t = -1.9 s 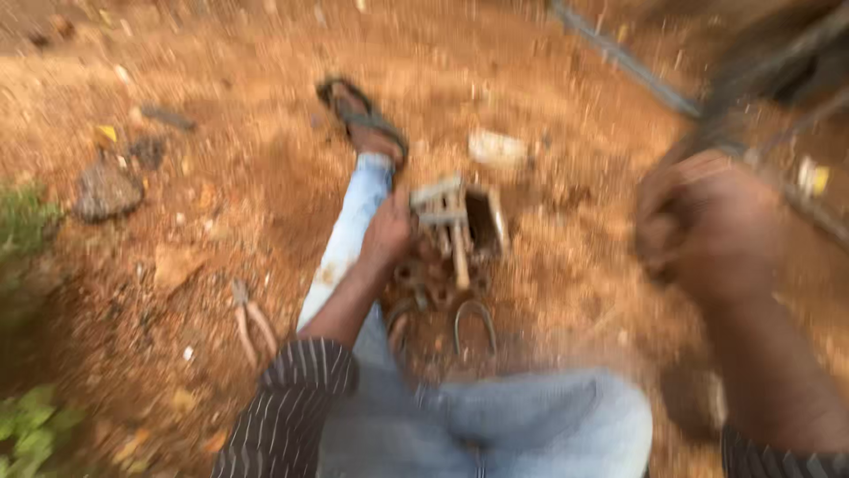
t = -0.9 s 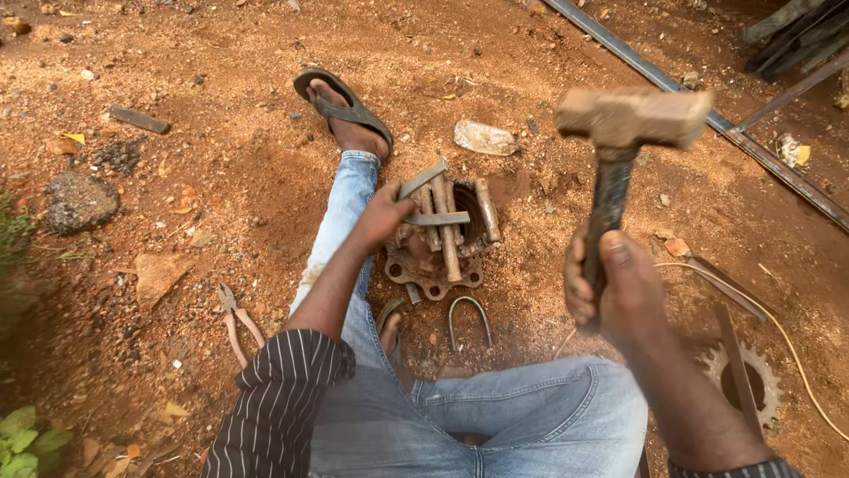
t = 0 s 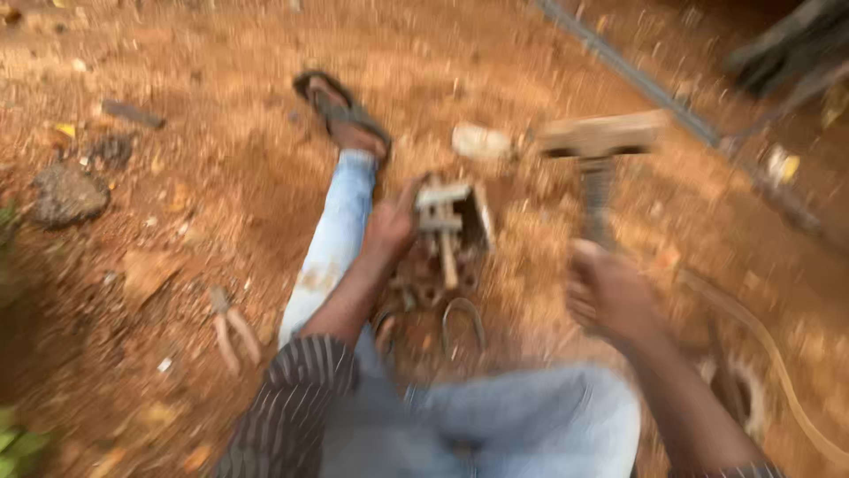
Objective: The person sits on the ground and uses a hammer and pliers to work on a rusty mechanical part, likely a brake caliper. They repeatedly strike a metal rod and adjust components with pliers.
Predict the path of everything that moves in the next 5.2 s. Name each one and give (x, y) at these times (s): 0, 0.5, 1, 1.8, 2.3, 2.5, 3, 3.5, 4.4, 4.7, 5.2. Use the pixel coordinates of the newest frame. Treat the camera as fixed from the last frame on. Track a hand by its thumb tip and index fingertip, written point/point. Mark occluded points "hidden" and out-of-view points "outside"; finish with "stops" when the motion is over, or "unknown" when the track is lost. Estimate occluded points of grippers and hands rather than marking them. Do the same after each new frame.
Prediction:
short sledge hammer with metal handle: (597, 179) (515, 208) (580, 186) (632, 193) (543, 303) (533, 294) stops
U-shaped flat metal strip: (439, 207) (465, 216) (447, 213) (413, 231) (472, 338) (479, 333) (464, 315) stops
left hand: (405, 213)/(417, 179) (443, 206)/(444, 202) (418, 214)/(427, 195) (389, 228)/(395, 207) (461, 327)/(462, 321) (459, 356)/(480, 338) (445, 328)/(445, 314) (443, 330)/(438, 317) (440, 327)/(439, 312) (439, 331)/(438, 316) (431, 334)/(435, 320)
right hand: (578, 247)/(585, 277) (529, 275)/(532, 273) (577, 247)/(574, 270) (591, 238)/(579, 256) (534, 316)/(525, 325) (512, 338)/(497, 361) (496, 336)/(490, 328) (488, 329)/(483, 319) (487, 327)/(482, 317) (487, 329)/(482, 320) (495, 331)/(482, 320)

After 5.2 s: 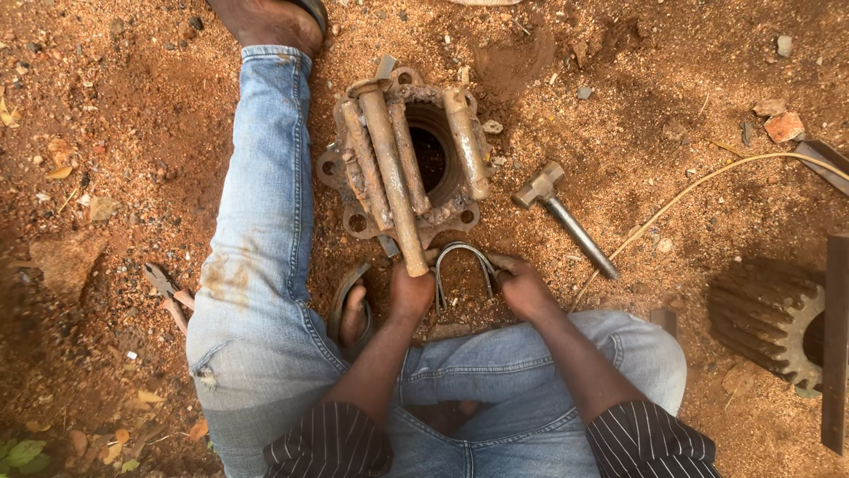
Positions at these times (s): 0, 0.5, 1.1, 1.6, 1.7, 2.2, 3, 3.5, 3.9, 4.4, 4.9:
short sledge hammer with metal handle: (562, 215) (562, 215) (562, 215) (553, 214) (559, 214) (578, 238) (487, 206) (552, 221) (500, 216) (485, 209) (493, 205)
U-shaped flat metal strip: (462, 251) (460, 252) (442, 259) (446, 148) (448, 148) (450, 166) (464, 163) (460, 163) (468, 153) (476, 146) (478, 169)
left hand: (427, 277)/(433, 256) (428, 267)/(433, 252) (442, 317)/(410, 234) (415, 160)/(425, 111) (414, 166)/(432, 112) (445, 105)/(456, 105) (442, 97)/(451, 130) (454, 52)/(454, 66) (449, 61)/(455, 75) (460, 62)/(469, 84) (475, 61)/(484, 57)
right hand: (505, 281)/(489, 260) (499, 276)/(485, 260) (516, 206)/(501, 200) (578, 201)/(578, 200) (558, 235)/(585, 220) (563, 274)/(549, 280) (481, 251)/(470, 260) (527, 265)/(504, 273) (491, 253)/(476, 267) (474, 248)/(464, 261) (493, 234)/(492, 238)

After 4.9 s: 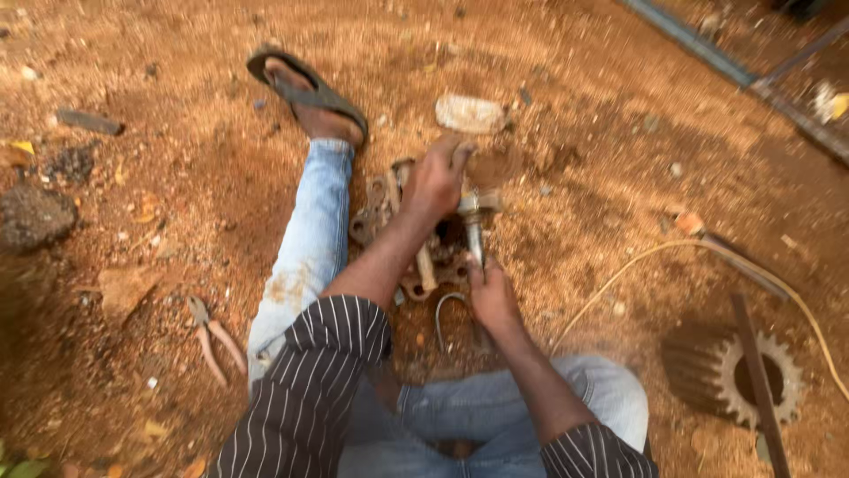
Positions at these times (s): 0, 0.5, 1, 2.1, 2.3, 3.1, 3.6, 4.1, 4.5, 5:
short sledge hammer with metal handle: (475, 239) (562, 264) (516, 277) (509, 276) stops
U-shaped flat metal strip: (466, 203) (465, 204) (456, 221) (432, 275) (444, 288) (451, 297) (443, 281) (427, 215) (435, 213) (437, 213)
pink-handled pliers: (211, 335) (211, 335) (211, 335) (202, 324) (214, 331) (363, 386) (372, 351) (389, 294) (402, 281) (400, 282)
left hand: (464, 140)/(468, 143) (453, 140)/(454, 138) (417, 150)/(427, 149) (234, 330)/(199, 323) (230, 340)/(197, 333) (363, 412)/(382, 357) (377, 349)/(371, 323) (418, 315)/(400, 289) (429, 308)/(416, 290) (426, 305)/(408, 282)
right hand: (476, 256)/(475, 262) (503, 260)/(499, 259) (512, 297)/(504, 300) (493, 282)/(485, 270) (509, 286)/(496, 276) (500, 287)/(502, 276) (498, 276)/(498, 260) (448, 215)/(441, 209) (463, 211)/(452, 196) (458, 205)/(451, 200)

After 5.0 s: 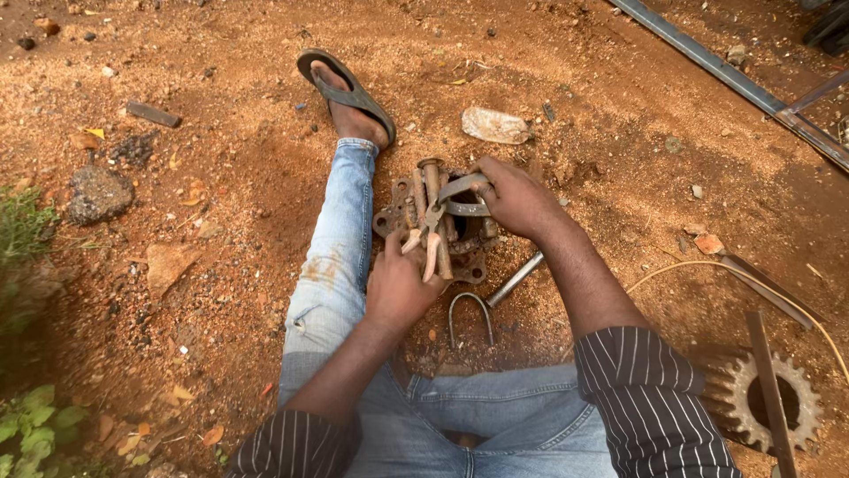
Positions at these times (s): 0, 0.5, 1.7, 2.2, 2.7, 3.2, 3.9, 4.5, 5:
short sledge hammer with metal handle: (528, 266) (528, 266) (537, 251) (563, 165) (592, 146) (567, 173) (692, 143) (725, 118) (787, 242)
U-shaped flat metal strip: (459, 195) (459, 197) (469, 192) (469, 187) (470, 181) (479, 193) (472, 200) (475, 181) (475, 191)
pink-handled pliers: (426, 235) (434, 242) (435, 231) (440, 231) (446, 237) (444, 238) (436, 242) (434, 233) (441, 237)
left hand: (441, 282)/(425, 261) (445, 302)/(412, 266) (469, 262)/(484, 261) (481, 257)/(491, 250) (498, 274)/(502, 258) (485, 267)/(499, 254) (476, 267)/(487, 257) (481, 259)/(486, 250) (479, 267)/(489, 256)
right hand: (480, 187)/(473, 183) (479, 183)/(475, 184) (515, 276)/(510, 282) (583, 223)/(584, 233) (604, 214)/(601, 235) (596, 229)/(596, 243) (687, 199)/(682, 219) (724, 147)/(722, 174) (624, 217)/(639, 195)

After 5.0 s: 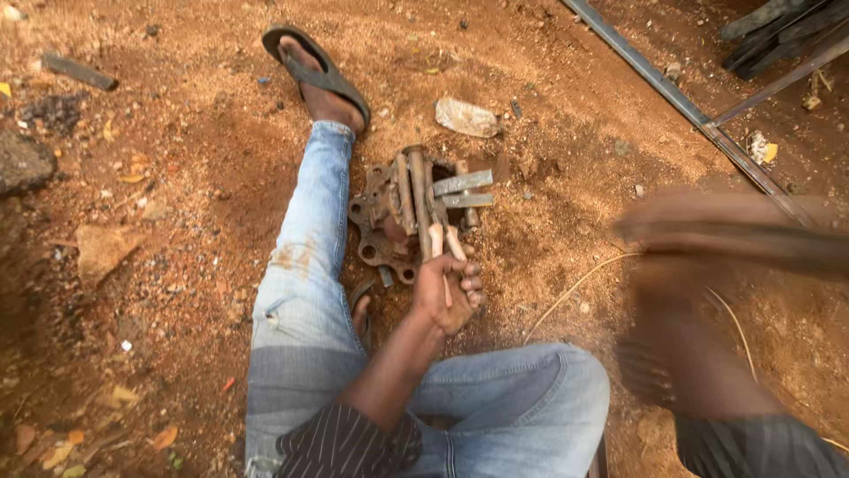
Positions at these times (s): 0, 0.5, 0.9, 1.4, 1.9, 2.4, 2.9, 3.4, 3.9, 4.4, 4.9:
short sledge hammer with metal handle: (756, 242) (594, 263) (563, 230) (653, 201) (814, 151) (754, 209) (627, 211) (547, 212) (553, 215) (641, 188) (766, 151)
U-shaped flat metal strip: (459, 190) (459, 177) (459, 196) (456, 196) (455, 206) (460, 201) (459, 200) (457, 208) (460, 192) (456, 190) (430, 173)
pink-handled pliers: (442, 235) (443, 215) (455, 234) (452, 236) (451, 246) (433, 250) (444, 251) (454, 253) (452, 236) (451, 235) (422, 222)
left hand: (462, 265)/(471, 254) (464, 245)/(475, 241) (485, 246)/(488, 240) (486, 259)/(488, 249) (480, 260)/(482, 252) (445, 282)/(459, 269) (468, 280)/(469, 264) (494, 270)/(490, 259) (483, 259)/(485, 244) (479, 259)/(480, 245) (449, 244)/(456, 235)
right hand: (605, 218)/(616, 199) (568, 308)/(565, 310) (553, 266)/(553, 261) (630, 223)/(623, 221) (771, 200)/(737, 222) (643, 248)/(634, 251) (708, 222)/(683, 233) (544, 261)/(541, 273) (549, 258)/(542, 280) (644, 221)/(616, 238) (722, 216)/(685, 241)

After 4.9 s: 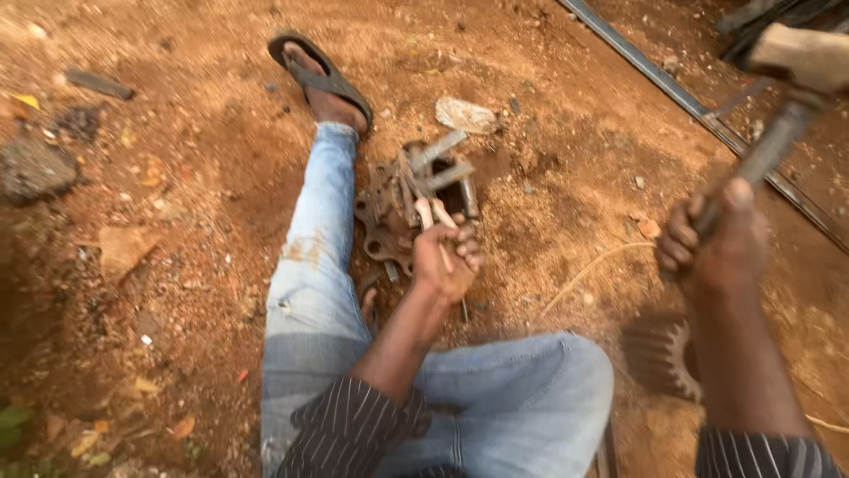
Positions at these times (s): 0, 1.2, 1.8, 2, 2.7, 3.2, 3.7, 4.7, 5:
short sledge hammer with metal handle: (783, 133) (509, 271) stops
U-shaped flat metal strip: (438, 163) (490, 284) (452, 282) (455, 282) (450, 283) stops
pink-handled pliers: (431, 212) (401, 307) (425, 286) (432, 280) hidden hidden (412, 348) (411, 351) (411, 344)
left hand: (458, 233)/(465, 225) (398, 334)/(397, 333) (425, 304)/(424, 274) (440, 296)/(434, 262) (430, 298)/(427, 291) (432, 297)/(427, 285) (432, 292)/(427, 280) (429, 294)/(423, 286) (421, 300)/(423, 288)
right hand: (732, 200)/(694, 226) (503, 294)/(495, 294) (467, 290)/(470, 276) (461, 289)/(468, 285) (460, 300)/(465, 291) stops

